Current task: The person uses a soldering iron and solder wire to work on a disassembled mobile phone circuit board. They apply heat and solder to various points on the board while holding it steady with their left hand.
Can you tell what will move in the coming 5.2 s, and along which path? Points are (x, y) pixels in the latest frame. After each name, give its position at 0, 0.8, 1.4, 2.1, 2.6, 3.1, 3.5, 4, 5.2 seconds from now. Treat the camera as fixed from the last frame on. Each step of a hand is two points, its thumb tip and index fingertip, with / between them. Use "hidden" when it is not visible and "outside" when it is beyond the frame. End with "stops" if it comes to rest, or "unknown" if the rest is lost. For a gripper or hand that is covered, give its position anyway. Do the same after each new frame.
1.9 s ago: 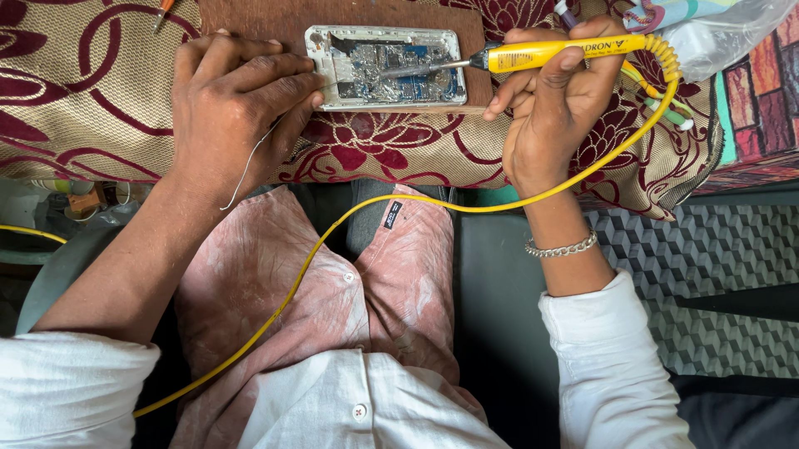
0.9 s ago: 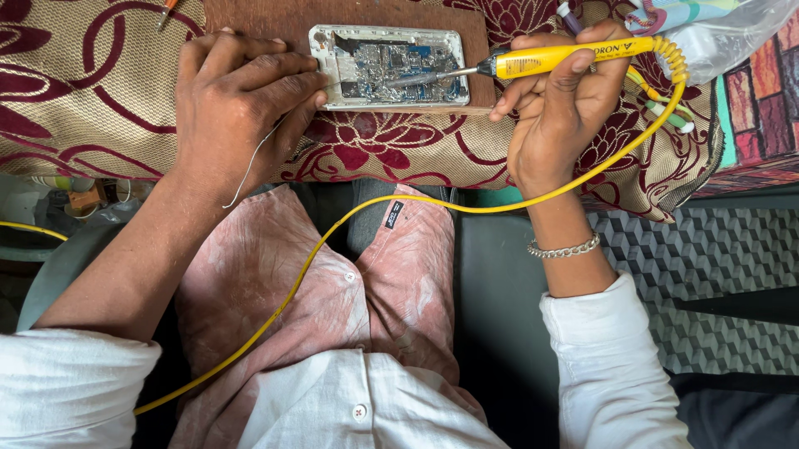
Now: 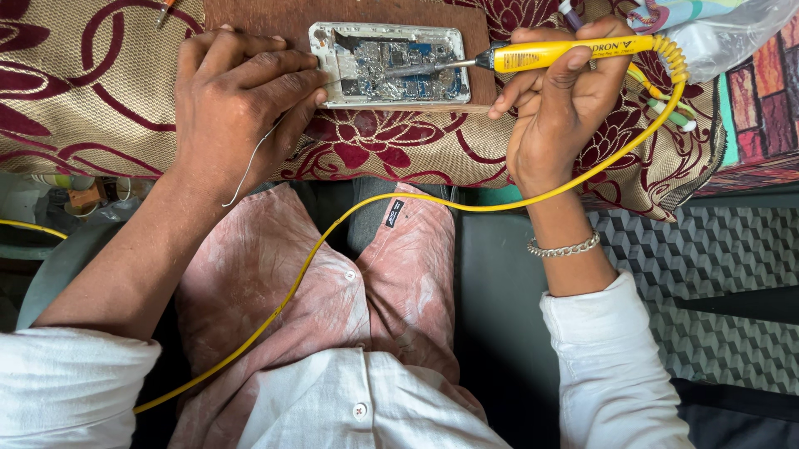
yellow soldering iron: (534, 55) (534, 54) (556, 46) (562, 54) (561, 57) (558, 55) (561, 53) (567, 54) (575, 57)
right hand: (583, 58)/(580, 40) (584, 57)/(581, 37) (614, 49)/(595, 36) (622, 46)/(597, 41) (630, 49)/(601, 36) (624, 48)/(600, 38) (626, 44)/(603, 32) (633, 47)/(611, 36) (646, 49)/(620, 35)

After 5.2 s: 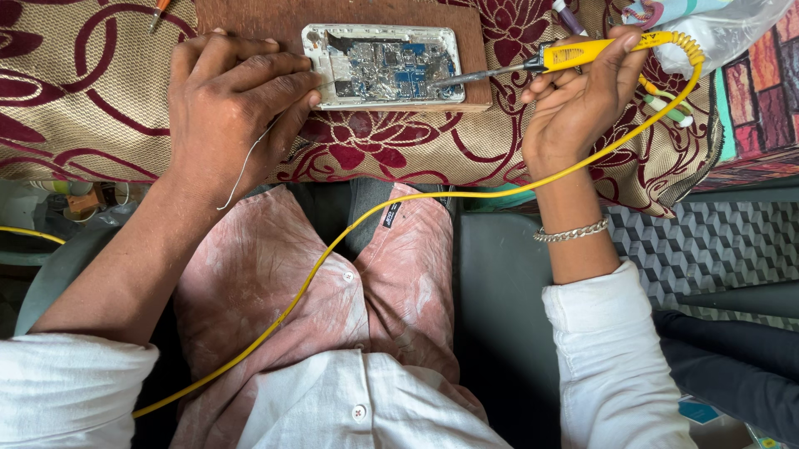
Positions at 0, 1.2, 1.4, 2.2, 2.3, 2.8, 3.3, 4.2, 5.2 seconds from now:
right hand: (638, 45)/(612, 32) (640, 38)/(614, 30) (637, 38)/(612, 32) (640, 39)/(611, 32) (640, 38)/(611, 31) (636, 42)/(603, 36) (634, 34)/(610, 25) (633, 36)/(616, 23) (648, 33)/(629, 28)

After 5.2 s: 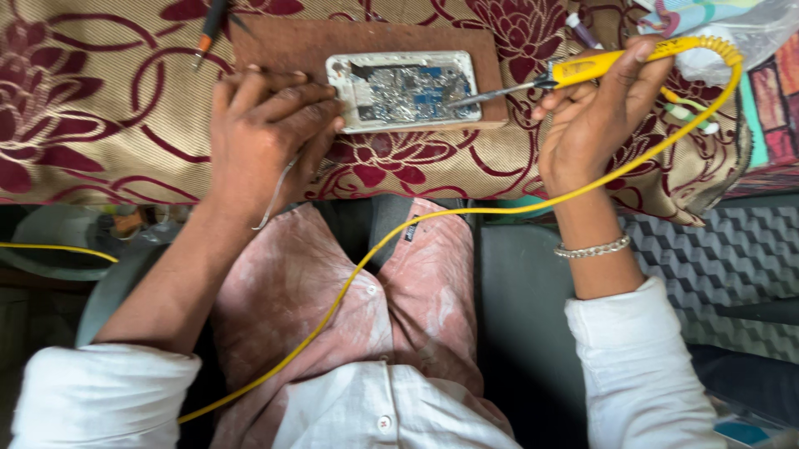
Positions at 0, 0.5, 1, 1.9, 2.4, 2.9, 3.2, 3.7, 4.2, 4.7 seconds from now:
yellow soldering iron: (581, 69) (625, 128) (594, 158) (581, 180) (589, 167) (595, 154) (598, 146) (597, 141) stops
thin silver solder wire: (277, 187) (344, 243) (337, 255) (326, 245) (323, 236) (323, 228) (327, 222) (318, 215) (312, 209) (311, 202)
left hand: (333, 125)/(335, 112) (397, 185)/(400, 170) (389, 197)/(389, 181) (382, 186)/(382, 163) (378, 179)/(382, 148) (375, 170)/(380, 140) (377, 159)/(382, 127) (376, 147)/(382, 120) (376, 142)/(381, 116) (375, 137)/(380, 111)
right hand: (649, 53)/(632, 47) (690, 110)/(671, 110) (642, 144)/(640, 132) (594, 183)/(632, 162) (600, 172)/(641, 146) (602, 158)/(655, 130) (607, 148)/(659, 123) (604, 143)/(658, 116) stops

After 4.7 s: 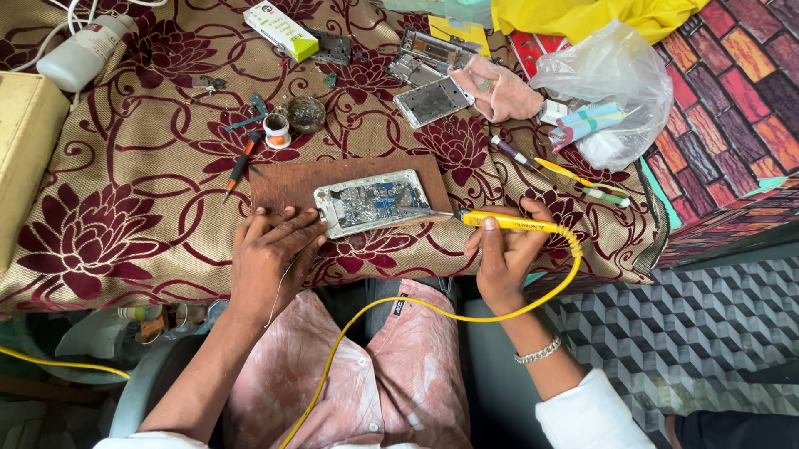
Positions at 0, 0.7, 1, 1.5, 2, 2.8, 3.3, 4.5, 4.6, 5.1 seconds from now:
yellow soldering iron: (484, 220) (475, 220) (468, 221) (466, 220) (467, 218) (465, 217) (468, 215) (494, 203) stops
thin silver solder wire: (278, 289) (259, 287) (271, 280) stops
left hand: (321, 241)/(324, 223) (300, 223)/(300, 204) (284, 236)/(297, 205) (289, 241)/(304, 208) stops
right hand: (490, 221)/(520, 199) (477, 226)/(503, 215) (470, 229)/(493, 216) (469, 228)/(493, 216) (470, 223)/(495, 212) (470, 221)/(493, 207) (473, 218)/(496, 206) (502, 205)/(524, 195) stops

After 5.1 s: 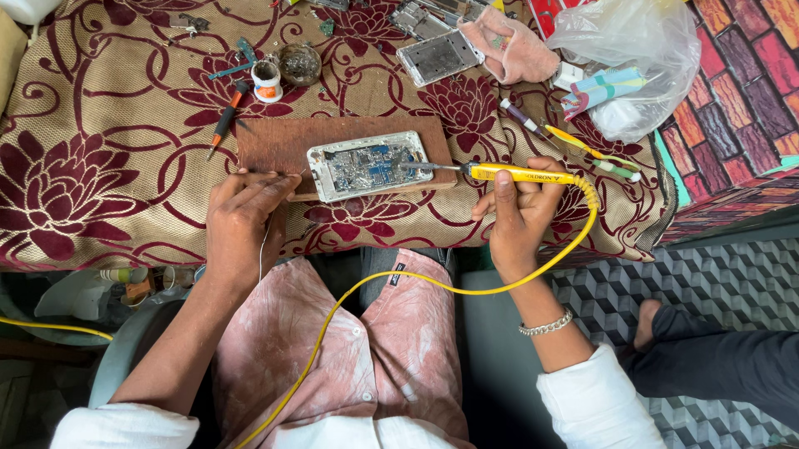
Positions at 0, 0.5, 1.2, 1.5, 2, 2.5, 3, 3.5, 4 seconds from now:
right hand: (503, 175)/(527, 162) (513, 172)/(534, 161) (515, 172)/(536, 159) (514, 171)/(535, 160) (517, 171)/(536, 158) (511, 172)/(530, 162) (512, 171)/(532, 159) (517, 171)/(534, 158) (520, 170)/(534, 159)

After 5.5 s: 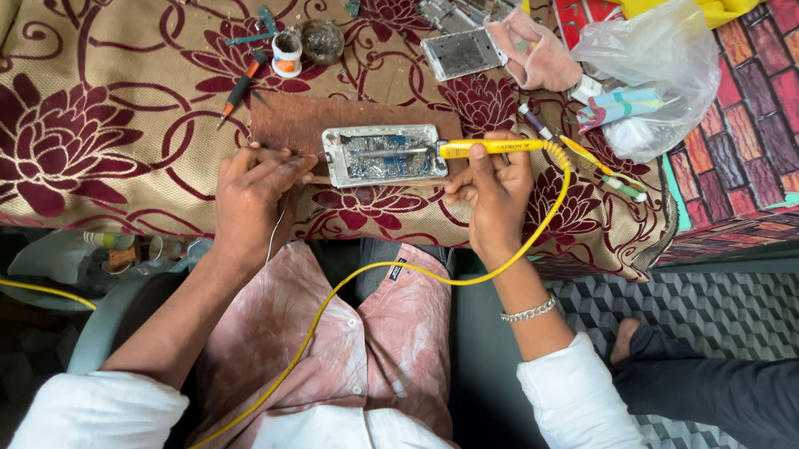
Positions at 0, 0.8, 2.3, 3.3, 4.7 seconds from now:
right hand: (479, 148)/(486, 140) (475, 140)/(484, 129) (476, 139)/(484, 131) (462, 148)/(475, 135) (475, 146)/(487, 138)

